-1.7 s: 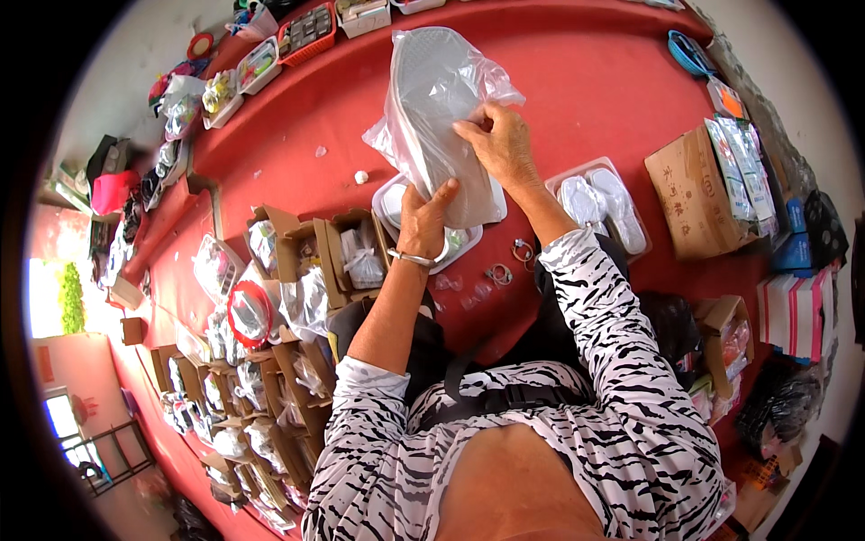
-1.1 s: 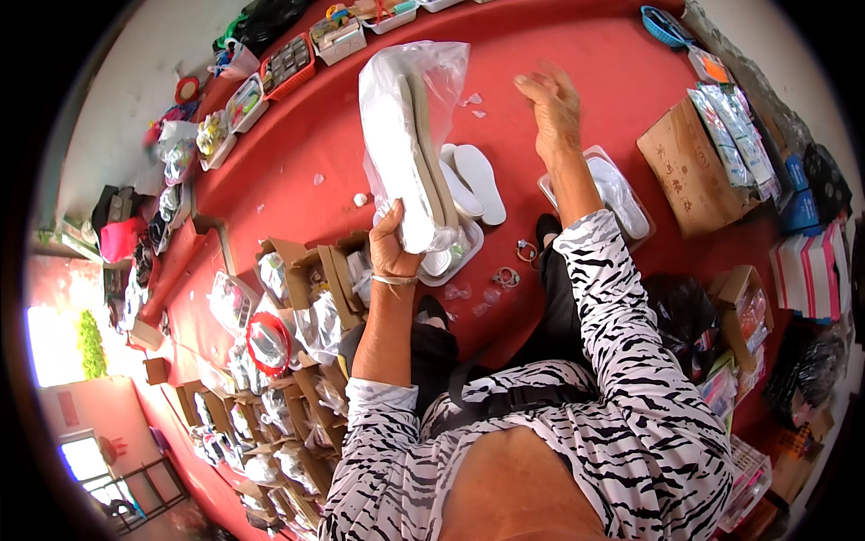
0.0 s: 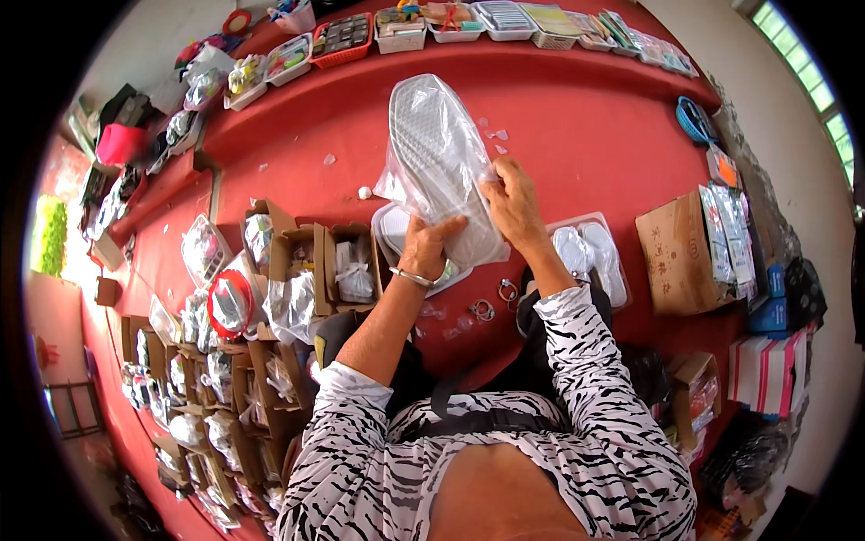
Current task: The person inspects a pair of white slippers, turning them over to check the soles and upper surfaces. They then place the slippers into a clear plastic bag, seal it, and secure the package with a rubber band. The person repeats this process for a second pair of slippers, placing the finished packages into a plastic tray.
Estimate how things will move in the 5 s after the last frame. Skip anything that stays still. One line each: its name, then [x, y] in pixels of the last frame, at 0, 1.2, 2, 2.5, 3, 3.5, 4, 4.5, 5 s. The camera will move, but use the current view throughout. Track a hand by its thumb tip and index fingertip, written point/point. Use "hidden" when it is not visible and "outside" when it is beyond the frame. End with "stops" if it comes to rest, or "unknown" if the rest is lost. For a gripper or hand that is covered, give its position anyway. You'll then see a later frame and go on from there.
white slippers in clear plastic bag: [442, 165] [466, 171] [498, 160] [448, 183] [458, 192] [438, 200] [439, 194] [434, 195] [443, 185]
left hand: [464, 220]/[453, 190] [477, 242]/[476, 210] [408, 177]/[414, 178] [449, 196]/[451, 187] [448, 213]/[454, 196] [416, 184]/[438, 181] [423, 193]/[438, 185] [415, 189]/[433, 183] [421, 181]/[444, 177]
right hand: [486, 181]/[490, 173] [499, 154]/[493, 155] [512, 162]/[513, 150] [471, 183]/[462, 177] [481, 185]/[470, 189] [473, 178]/[470, 188] [490, 170]/[489, 179] [474, 186]/[469, 197] [460, 200]/[459, 199]

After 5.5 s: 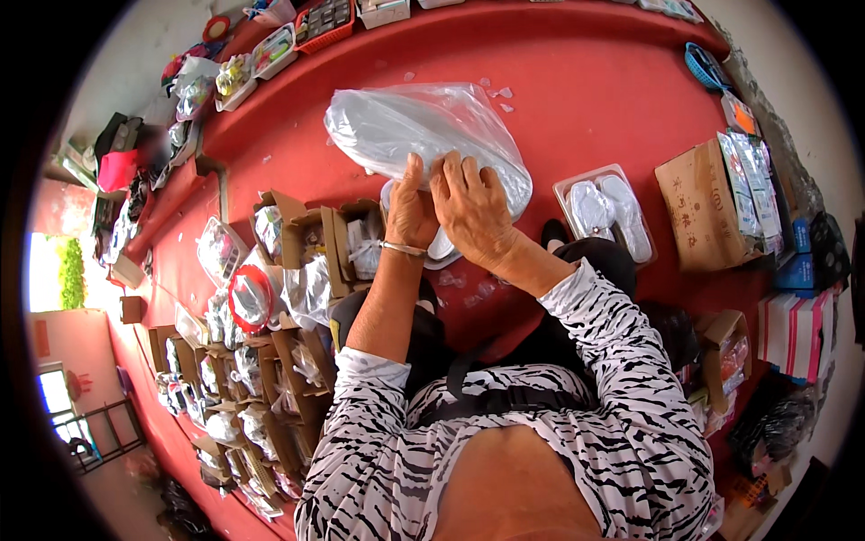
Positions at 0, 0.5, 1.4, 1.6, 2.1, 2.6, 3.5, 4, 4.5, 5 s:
white slippers in clear plastic bag: [426, 142] [446, 152] [435, 147] [437, 151] [444, 157] [447, 142] [470, 115] [465, 114] [461, 106] [451, 129]
left hand: [408, 158]/[442, 153] [439, 166]/[439, 149] [423, 166]/[418, 144] [430, 173]/[431, 150] [433, 173]/[438, 154] [428, 158]/[438, 149] [420, 160]/[429, 157] [432, 158]/[436, 166] [422, 147]/[400, 132] [451, 166]/[455, 156]
right hand: [445, 190]/[450, 163] [493, 114]/[496, 124] [515, 98]/[511, 108] [486, 135]/[481, 142] [476, 155]/[467, 153] [473, 157]/[470, 147] [491, 138]/[500, 132] [489, 133]/[498, 132] [491, 141]/[493, 130] [481, 148]/[473, 141]

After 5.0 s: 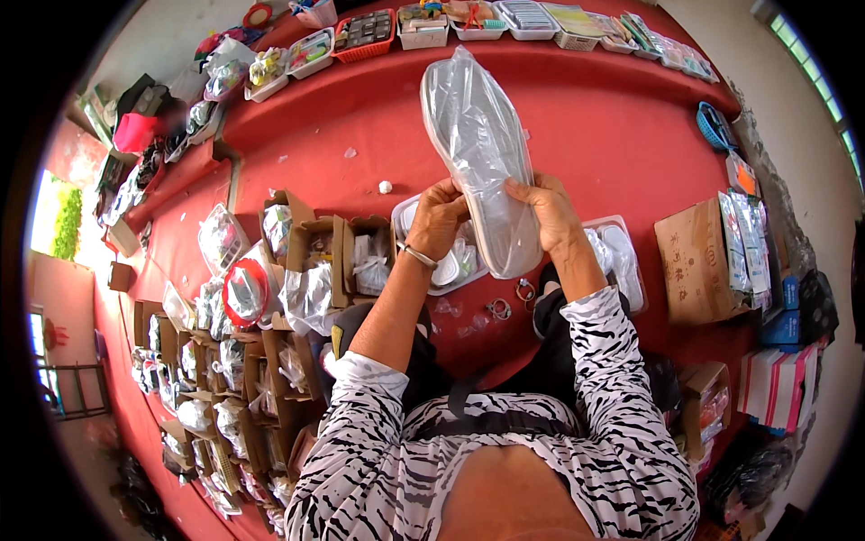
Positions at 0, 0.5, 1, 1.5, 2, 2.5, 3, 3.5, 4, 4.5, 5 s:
white slippers in clear plastic bag: [481, 162] [477, 180] [516, 150] [472, 199] [435, 186] [422, 186] [433, 192] [443, 206] [425, 176] [467, 187] [444, 185]
gray elastic band: [527, 298] [527, 298] [527, 298] [527, 298] [527, 298] [527, 298] [523, 305] [526, 281] [576, 193] [537, 191] [528, 189]
left hand: [474, 197]/[480, 188] [478, 193]/[474, 182] [427, 167]/[431, 154] [483, 205]/[483, 183] [431, 178]/[433, 167] [431, 177]/[432, 171] [432, 181]/[430, 176] [431, 186]/[434, 178] [418, 212]/[439, 186] [453, 233]/[494, 192] [435, 228]/[473, 175]
right hand: [507, 184]/[499, 176] [506, 190]/[487, 189] [537, 170]/[519, 165] [485, 186]/[473, 183] [527, 178]/[521, 179] [533, 310]/[531, 317] [516, 323]/[520, 322] [523, 273]/[526, 283] [593, 175]/[585, 200] [564, 174]/[560, 206] [552, 169]/[552, 203]

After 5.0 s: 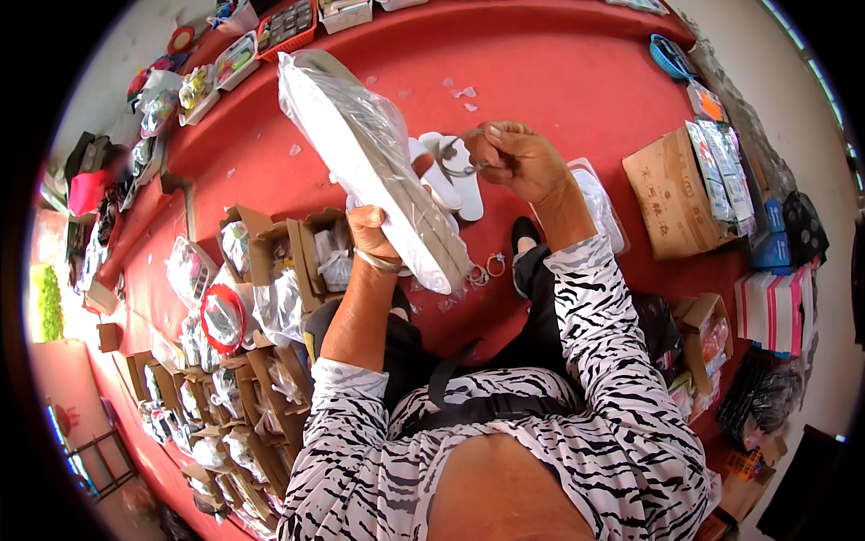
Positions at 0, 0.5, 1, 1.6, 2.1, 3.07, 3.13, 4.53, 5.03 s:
white slippers in clear plastic bag: [374, 169] [417, 170] [376, 173] [376, 175] [402, 167] [457, 196] [462, 196] [498, 263] [422, 210]
gray elastic band: [458, 156] [483, 185] [451, 172] [467, 180] [485, 166] [559, 119] [562, 119] [533, 183] [532, 201]
left hand: [372, 218]/[406, 150] [403, 217]/[443, 176] [372, 209]/[416, 162] [381, 229]/[417, 204] [400, 242]/[436, 181] [443, 243]/[460, 210] [445, 245]/[461, 212] [469, 308]/[485, 280] [417, 264]/[423, 223]
right hand: [491, 125]/[499, 163] [467, 149]/[484, 178] [487, 145]/[475, 164] [480, 144]/[497, 168] [520, 131]/[521, 157] [552, 120]/[541, 96] [550, 119]/[543, 95] [520, 201]/[525, 189] [520, 203]/[507, 186]

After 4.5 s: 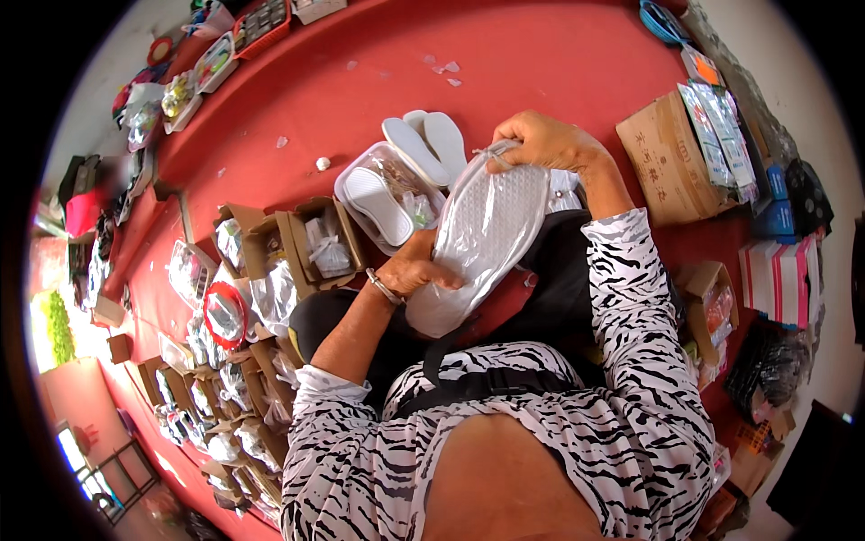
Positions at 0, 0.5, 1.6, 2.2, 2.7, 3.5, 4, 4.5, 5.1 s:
white slippers in clear plastic bag: [478, 237] [395, 189] [442, 286] [455, 296] [454, 293] [436, 291] [453, 291] stops
gray elastic band: [500, 151] [505, 161] [416, 184] [422, 194] [423, 205] [417, 219] [430, 194] [428, 190] [431, 203]
left hand: [451, 285]/[468, 255] [394, 244]/[398, 203] [459, 325]/[461, 298] [407, 203]/[403, 168] [439, 231]/[422, 202] [413, 230]/[396, 205] [437, 227]/[421, 199] [433, 229]/[420, 197] [419, 232]/[405, 205]
right hand: [496, 171]/[502, 159] [494, 173]/[482, 157] [409, 199]/[407, 197] [428, 219]/[419, 205] [425, 210]/[427, 215] [431, 234]/[437, 228] [430, 169]/[444, 182] [434, 166]/[441, 191] [453, 198]/[462, 203]

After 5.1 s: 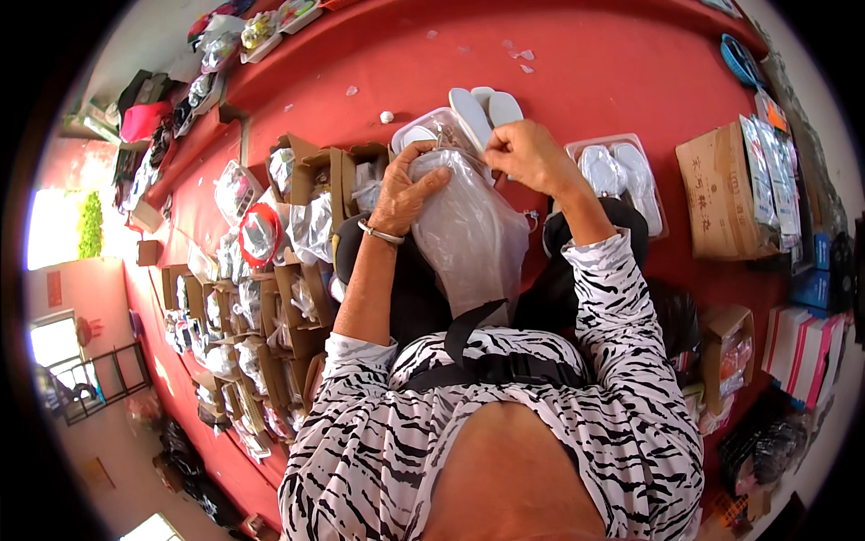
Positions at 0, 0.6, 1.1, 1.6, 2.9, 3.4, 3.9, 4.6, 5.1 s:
gray elastic band: [466, 150] [462, 158] [461, 159] [456, 160] [465, 160] [457, 145] [450, 170] [440, 206] [463, 220]
left hand: [449, 172]/[443, 148] [442, 169]/[435, 149] [443, 173]/[437, 153] [439, 176]/[433, 155] [451, 147]/[465, 150] [444, 147]/[454, 145] [434, 147]/[432, 147] [398, 219]/[401, 216] [424, 258]/[426, 250]
right hand: [486, 149]/[495, 157] [485, 176]/[483, 183] [476, 177]/[485, 164] [473, 183]/[484, 170] [467, 187]/[460, 172] [462, 191]/[458, 178] [465, 196]/[463, 183] [475, 188]/[468, 181] [482, 185]/[479, 180]

